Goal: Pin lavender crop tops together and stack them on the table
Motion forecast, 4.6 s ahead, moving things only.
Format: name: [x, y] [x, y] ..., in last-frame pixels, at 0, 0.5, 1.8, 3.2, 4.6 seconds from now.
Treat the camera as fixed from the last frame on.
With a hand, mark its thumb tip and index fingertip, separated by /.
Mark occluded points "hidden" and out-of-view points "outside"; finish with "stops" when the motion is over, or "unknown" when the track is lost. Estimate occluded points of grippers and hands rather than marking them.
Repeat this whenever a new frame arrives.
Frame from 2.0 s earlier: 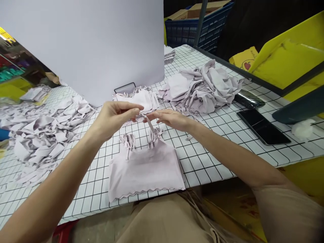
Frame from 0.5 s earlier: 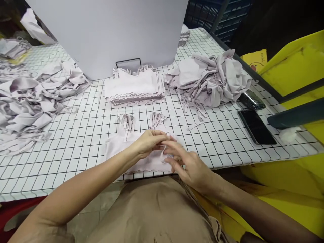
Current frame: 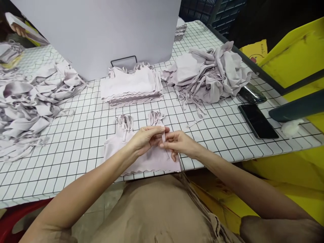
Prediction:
left hand: [165, 128]/[167, 129] [157, 116]/[159, 121] [151, 144]/[149, 143] [150, 142]/[149, 145] [150, 142]/[149, 146]
right hand: [159, 149]/[162, 148] [165, 129]/[164, 132] [156, 134]/[154, 136] [148, 140]/[147, 144] [147, 140]/[147, 144]

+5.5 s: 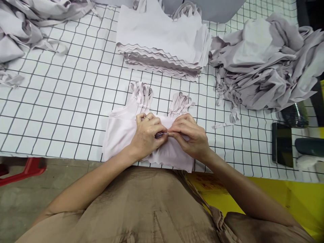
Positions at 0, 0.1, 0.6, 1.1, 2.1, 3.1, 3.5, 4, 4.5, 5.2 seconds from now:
right hand: [170, 131]/[167, 135] [170, 131]/[168, 135] [170, 131]/[168, 135] [171, 130]/[168, 134] [171, 130]/[166, 134] [174, 135]/[170, 138] [174, 134]/[168, 137] [174, 134]/[168, 136] [175, 133]/[168, 136] [176, 141]/[171, 143]

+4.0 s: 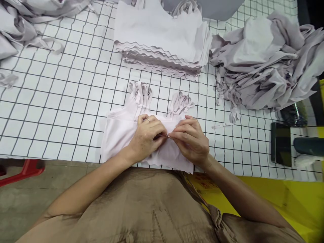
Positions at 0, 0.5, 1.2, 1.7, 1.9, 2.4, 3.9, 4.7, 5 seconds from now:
lavender scalloped crop top: [148, 142] [148, 142] [156, 142] [171, 151] [175, 152] [191, 167] [207, 180] [177, 160] [189, 180]
left hand: [165, 132]/[164, 137] [165, 132]/[165, 137] [166, 137]/[165, 137] [165, 139]/[165, 139] [167, 139]/[165, 140] [174, 136]/[169, 142] [178, 138]/[171, 139] [159, 132]/[160, 128] [145, 148]/[154, 131]
right hand: [174, 135]/[168, 138] [175, 134]/[168, 137] [175, 142]/[171, 144] [176, 144]/[175, 145] [175, 143]/[174, 144] [180, 148]/[173, 149] [190, 137]/[184, 127] [191, 124]/[195, 131] [180, 154]/[184, 134]

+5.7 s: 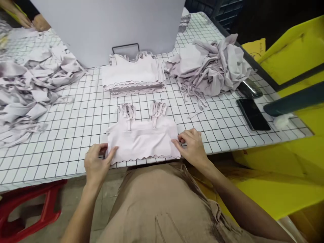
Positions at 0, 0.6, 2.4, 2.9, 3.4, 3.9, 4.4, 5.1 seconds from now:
lavender scalloped crop top: [144, 141] [89, 146] hidden [16, 175] stops
lavender scalloped crop top: hidden hidden [263, 31] [217, 24] [145, 52] [147, 68] [148, 82] [151, 94]
crumpled lavender crop top: hidden hidden hidden [230, 102] [239, 112] [218, 78] [277, 67] [277, 67]
left hand: [116, 146]/[109, 147] [85, 130]/[86, 127] [121, 93]/[122, 80] outside/[226, 15] outside unknown
right hand: [174, 140]/[181, 144] [153, 120]/[159, 125] outside outside [197, 16]/[191, 11] [227, 44]/[222, 38] [164, 63]/[166, 69] [162, 63]/[159, 72]

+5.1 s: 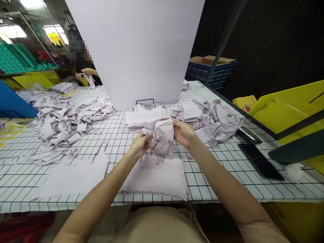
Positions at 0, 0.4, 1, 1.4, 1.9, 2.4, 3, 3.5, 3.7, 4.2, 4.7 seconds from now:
lavender scalloped crop top: [161, 135] [168, 127] [151, 120] [149, 122] [140, 125] [148, 119] [138, 112] [142, 127] [134, 127] [148, 133] [161, 116]
left hand: [155, 133]/[151, 132] [146, 128]/[149, 130] [147, 97]/[157, 104] [141, 100]/[147, 107] [133, 119]/[129, 124] [139, 102]/[135, 103] [125, 84]/[124, 87] [139, 105]/[138, 107] [136, 110]/[135, 111] [121, 98]/[118, 102] [145, 120]/[144, 120]

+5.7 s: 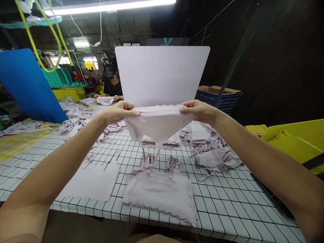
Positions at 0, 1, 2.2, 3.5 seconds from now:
lavender scalloped crop top: [159, 123] [164, 116] [163, 188] [166, 190]
right hand: [180, 110]/[182, 113] [191, 118]/[194, 114] [189, 190]/[190, 189] [186, 212]/[187, 182]

